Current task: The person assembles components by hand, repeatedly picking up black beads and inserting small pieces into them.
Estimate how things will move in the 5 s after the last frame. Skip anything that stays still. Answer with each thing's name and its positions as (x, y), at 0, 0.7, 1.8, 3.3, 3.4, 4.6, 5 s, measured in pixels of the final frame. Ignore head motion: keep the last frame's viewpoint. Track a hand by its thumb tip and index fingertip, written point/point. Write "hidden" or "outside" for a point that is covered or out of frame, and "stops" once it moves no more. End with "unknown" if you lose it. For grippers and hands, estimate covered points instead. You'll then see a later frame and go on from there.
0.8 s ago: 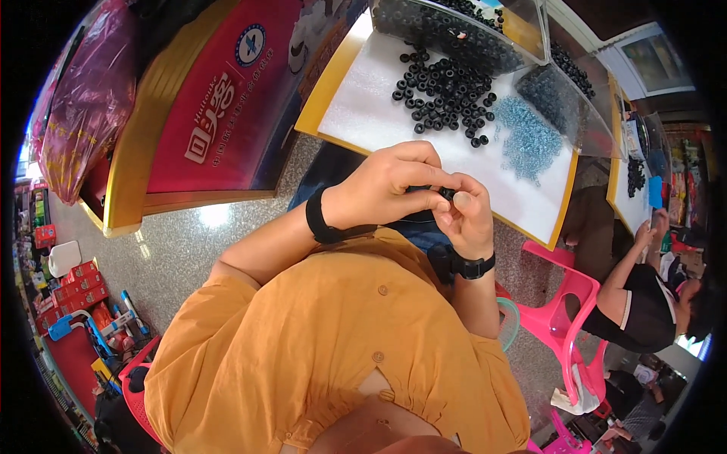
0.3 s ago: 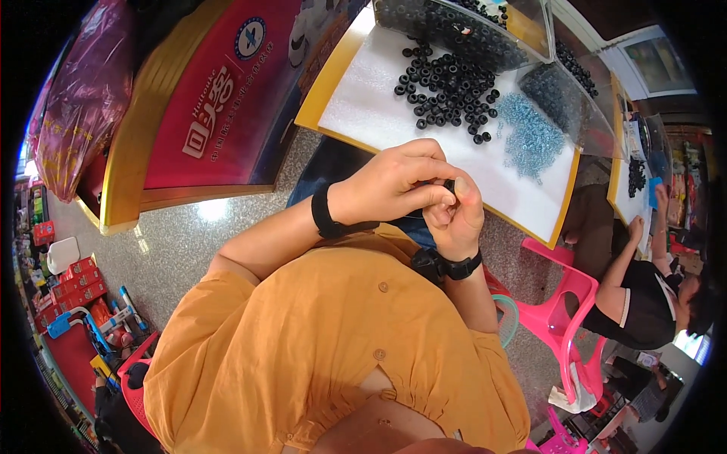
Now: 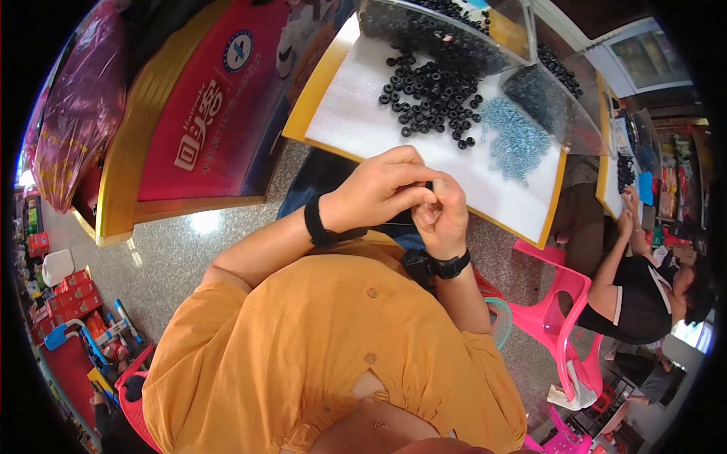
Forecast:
small translucent blue insert: hidden hidden hidden hidden hidden (498, 160) (447, 175)
left hand: (429, 199)/(443, 174) (424, 182)/(431, 160) (422, 172)/(428, 170) (422, 181)/(427, 171) (422, 181)/(427, 171) (422, 188)/(428, 174) (429, 186)/(434, 175)
right hand: (443, 179)/(427, 183) (529, 101)/(529, 95) (455, 169)/(454, 154) (494, 166)/(494, 166) (494, 166)/(493, 167) (507, 162)/(498, 155) (458, 177)/(452, 169)

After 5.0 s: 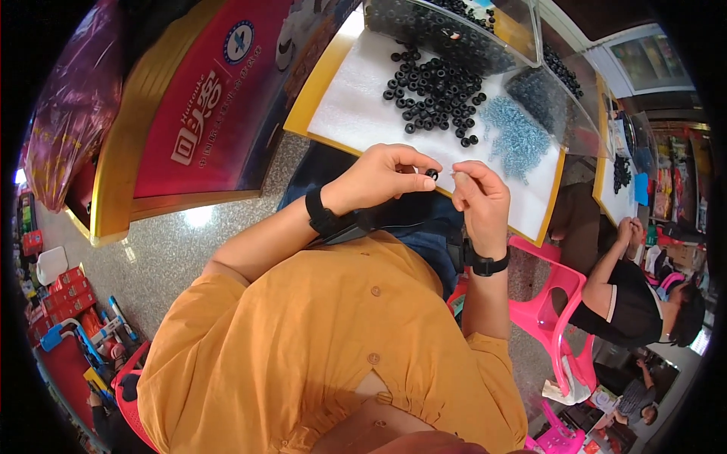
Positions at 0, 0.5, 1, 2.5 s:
black ring bead: (432, 174) (431, 171) hidden (422, 157)
left hand: (433, 183)/(437, 172) (432, 180)/(436, 173) (435, 173)/(435, 175) (408, 130)/(434, 146)
right hand: (462, 174)/(456, 167) (450, 177)/(445, 169) (457, 171)/(448, 165) (420, 166)/(425, 153)

